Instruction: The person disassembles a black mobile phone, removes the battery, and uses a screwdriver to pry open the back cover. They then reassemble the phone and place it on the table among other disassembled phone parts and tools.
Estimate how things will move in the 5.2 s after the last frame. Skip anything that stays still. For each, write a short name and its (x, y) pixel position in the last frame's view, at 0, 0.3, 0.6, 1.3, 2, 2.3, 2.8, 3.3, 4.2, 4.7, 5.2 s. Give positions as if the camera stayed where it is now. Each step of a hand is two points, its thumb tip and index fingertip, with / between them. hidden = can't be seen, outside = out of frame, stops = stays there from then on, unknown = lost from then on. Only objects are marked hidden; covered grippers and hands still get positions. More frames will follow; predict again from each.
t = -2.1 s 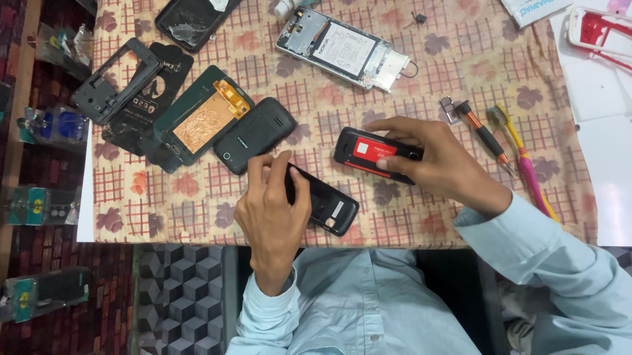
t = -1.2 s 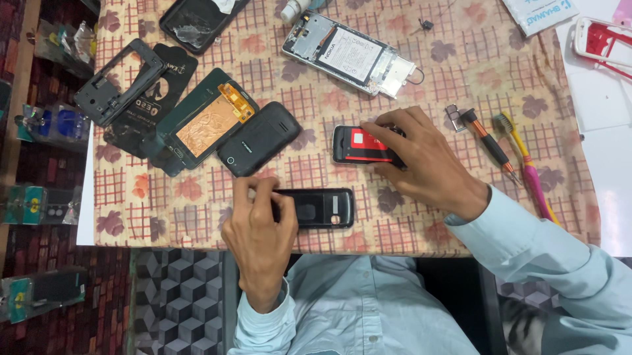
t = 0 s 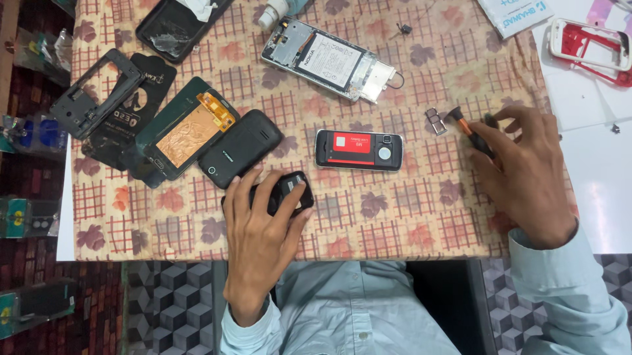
black keypad phone body: (359, 150) (359, 150) (359, 150) (359, 150) (359, 150) (359, 150) (381, 159) (396, 177) (384, 185) (382, 193) (381, 196)
red phone battery: (351, 147) (351, 147) (351, 147) (351, 147) (351, 147) (351, 147) (373, 157) (390, 172) (383, 180) (382, 187) (381, 190)
orange and black screwdriver: (475, 139) (464, 149) (462, 150) (453, 146) (488, 133) (512, 146) (526, 160) (528, 169) (528, 180) (522, 218) (518, 222)
left hand: (307, 213)/(300, 186) (315, 213)/(309, 188) (367, 260)/(368, 246) (304, 225)/(308, 213) (271, 205)/(272, 191) (309, 194)/(304, 187) (352, 190)/(368, 140) (387, 192)/(388, 158) (404, 235)/(418, 176) (401, 246)/(410, 178) (400, 246)/(415, 187)
right hand: (475, 156)/(477, 129) (465, 159)/(466, 140) (460, 156)/(460, 143) (454, 155)/(451, 139) (486, 145)/(501, 112) (510, 148)/(550, 107) (520, 164)/(563, 133) (524, 174)/(572, 140) (531, 190)/(558, 156) (563, 207)/(519, 216) (557, 209)/(514, 220)

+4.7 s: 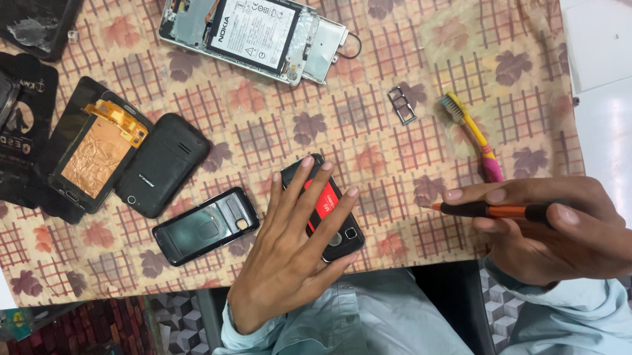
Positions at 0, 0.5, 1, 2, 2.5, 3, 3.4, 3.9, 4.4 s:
black keypad phone body: (324, 207) (323, 210) (328, 234) (341, 227) stops
red phone battery: (323, 200) (323, 203) (331, 225) (344, 228) stops
orange and black screwdriver: (494, 210) (489, 210) (487, 206) (447, 234) (433, 241) (429, 242) (415, 264) (393, 265) (389, 254)
left hand: (348, 267)/(352, 194) (347, 268)/(359, 203) (372, 280)/(333, 209) (350, 251)/(333, 203) (349, 250)/(334, 204) (351, 250)/(334, 203) (349, 251)/(334, 206) (345, 254)/(331, 207) (342, 257)/(330, 208)
right hand: (542, 206)/(490, 207) (535, 203)/(486, 205) (484, 205)/(534, 189) (443, 239)/(482, 230) (418, 247)/(458, 231) (434, 249)/(450, 232) (425, 285)/(433, 276) (386, 277)/(396, 283) (369, 276)/(380, 246)

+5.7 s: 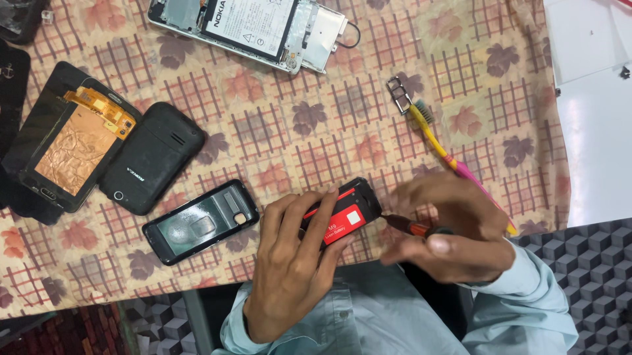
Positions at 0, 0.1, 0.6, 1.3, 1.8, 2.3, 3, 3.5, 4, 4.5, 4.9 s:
orange and black screwdriver: (415, 228) (417, 230) (417, 232) (422, 226) (432, 225) (431, 226) (456, 229) (419, 243) (485, 214) (532, 156) (546, 100)
left hand: (344, 240)/(331, 193) (344, 240)/(331, 193) (343, 241)/(332, 193) (343, 240)/(332, 194) (345, 240)/(332, 193) (346, 239)/(333, 194) (347, 238)/(333, 190) (341, 240)/(328, 217) (228, 220)/(222, 208) (200, 214)/(193, 195) (277, 246)/(259, 234)
right hand: (384, 246)/(419, 233) (395, 244)/(410, 227) (404, 241)/(431, 233) (413, 237)/(449, 229) (419, 230)/(461, 220) (415, 230)/(463, 221) (499, 256)/(498, 234) (486, 243)/(409, 235) (454, 206)/(553, 225) (509, 158)/(594, 144) (531, 117)/(580, 54)

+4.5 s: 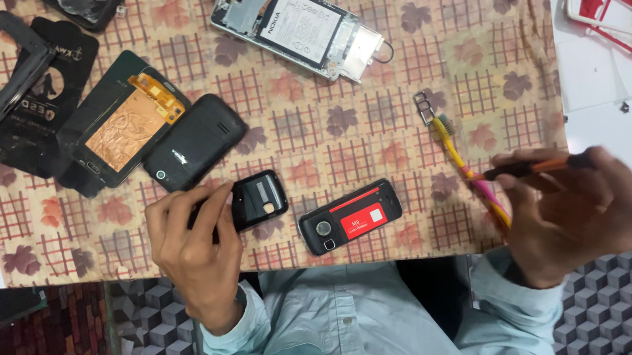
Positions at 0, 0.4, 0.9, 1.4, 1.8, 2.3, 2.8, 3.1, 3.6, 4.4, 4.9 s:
orange and black screwdriver: (533, 167) (538, 124) (479, 138) stops
left hand: (225, 203)/(223, 183) (298, 238)/(285, 223) (328, 256)/(311, 220) (328, 256)/(309, 218) (325, 255)/(307, 218) (324, 255)/(307, 217) (323, 256)/(309, 219) (322, 258)/(309, 221) (324, 257)/(311, 221) (323, 257)/(310, 215) (325, 257)/(311, 214)
right hand: (511, 170)/(586, 155) (528, 137)/(571, 85) (505, 143)/(522, 114) (375, 228)/(379, 198) (389, 218)/(389, 201) (391, 230)/(388, 216) (415, 232)/(416, 205) (417, 229)/(417, 200) (413, 231)/(415, 194) (392, 228)/(391, 206) (389, 235)/(390, 202)

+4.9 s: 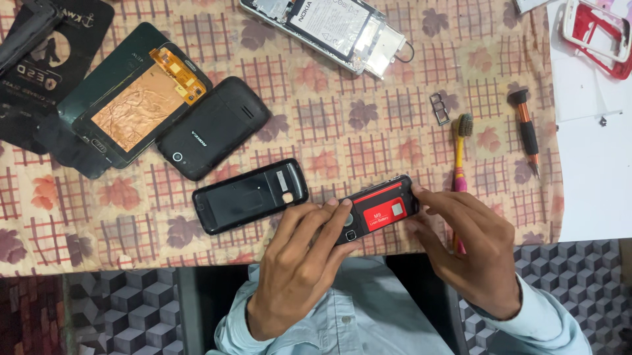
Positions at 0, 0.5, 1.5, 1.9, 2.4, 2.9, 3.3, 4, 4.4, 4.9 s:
red phone battery: (381, 209) (382, 208) (385, 214) (385, 215) (466, 128) (414, 117) (407, 118) stops
left hand: (352, 246)/(344, 202) (352, 247)/(344, 201) (350, 244)/(346, 203) (352, 245)/(346, 202) (353, 245)/(343, 203) (351, 245)/(342, 202) (350, 244)/(348, 202) (355, 246)/(351, 203) (357, 245)/(349, 200) (333, 245)/(346, 210)
right hand: (414, 224)/(420, 192) (414, 226)/(419, 195) (412, 232)/(426, 177) (407, 228)/(408, 189) (478, 141)/(506, 117) (427, 125)/(436, 97) (390, 246)/(386, 216) (385, 232)/(384, 222) (390, 225)/(400, 222) (389, 242)/(395, 219)

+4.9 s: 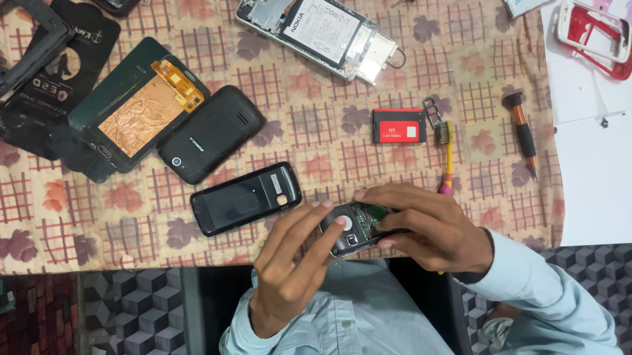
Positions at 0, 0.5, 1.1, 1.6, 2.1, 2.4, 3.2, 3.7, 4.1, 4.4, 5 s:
black keypad phone body: (365, 222) (366, 211) (364, 211) (368, 222) (355, 228) (355, 226) (354, 225) (378, 247) (374, 240) (359, 248) (346, 263)
yellow and pink toothbrush: (446, 184) (459, 183) (490, 124) (485, 130) stops
left hand: (327, 250)/(337, 215) (326, 242)/(329, 215) (329, 247)/(327, 219) (328, 250)/(332, 224) (327, 240)/(308, 235) (325, 237)/(307, 230) (343, 229)/(356, 225) (363, 259)/(342, 243) (349, 251)/(330, 236) (387, 276)/(335, 251) (393, 303)/(347, 255)
right hand: (381, 246)/(387, 224) (447, 210)/(446, 189) (484, 140)/(488, 129) (399, 231)/(402, 203) (387, 228)/(385, 209) (383, 229)/(377, 208) (370, 240)/(352, 214) (388, 263)/(385, 234) (402, 258)/(363, 222) (370, 265)/(352, 224) (353, 283)/(331, 236)

